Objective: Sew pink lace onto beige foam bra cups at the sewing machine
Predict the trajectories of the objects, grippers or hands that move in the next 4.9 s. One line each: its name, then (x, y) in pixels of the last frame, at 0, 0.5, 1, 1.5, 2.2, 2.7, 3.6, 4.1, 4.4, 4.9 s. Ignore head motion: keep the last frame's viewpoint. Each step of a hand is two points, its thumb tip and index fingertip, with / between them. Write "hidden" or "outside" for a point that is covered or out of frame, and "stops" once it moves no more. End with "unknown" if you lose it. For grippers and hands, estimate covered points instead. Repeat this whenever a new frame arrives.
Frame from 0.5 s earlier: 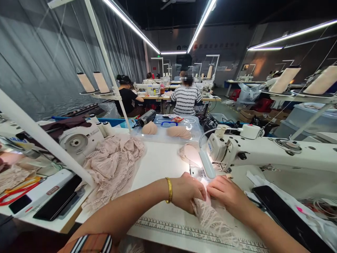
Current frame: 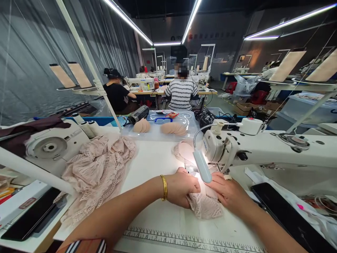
beige foam bra cup with pink lace: (204, 197) (205, 196) (203, 189) (200, 192) (204, 194) (206, 186) (201, 184) (204, 187) stops
right hand: (214, 185)/(204, 188) (215, 185)/(202, 185) (217, 185)/(205, 184) (213, 198)/(207, 205) (218, 191)/(210, 193) (218, 184)/(211, 179) (210, 193)/(202, 184) (219, 186)/(206, 181) (218, 186)/(205, 181) unknown

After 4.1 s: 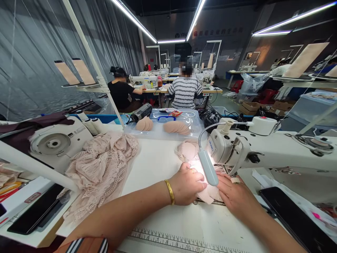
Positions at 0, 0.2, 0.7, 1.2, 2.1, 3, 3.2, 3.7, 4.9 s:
beige foam bra cup with pink lace: (209, 188) (208, 189) (208, 187) (208, 187) (208, 187) (203, 179) (200, 173) (169, 158) (181, 177)
left hand: (193, 191)/(199, 189) (193, 185)/(198, 188) (193, 181)/(198, 185) (196, 181)/(197, 185) (197, 182)/(199, 184) (194, 182)/(195, 186) (195, 176)/(196, 182) (175, 165)/(175, 165) (203, 188)/(197, 184)

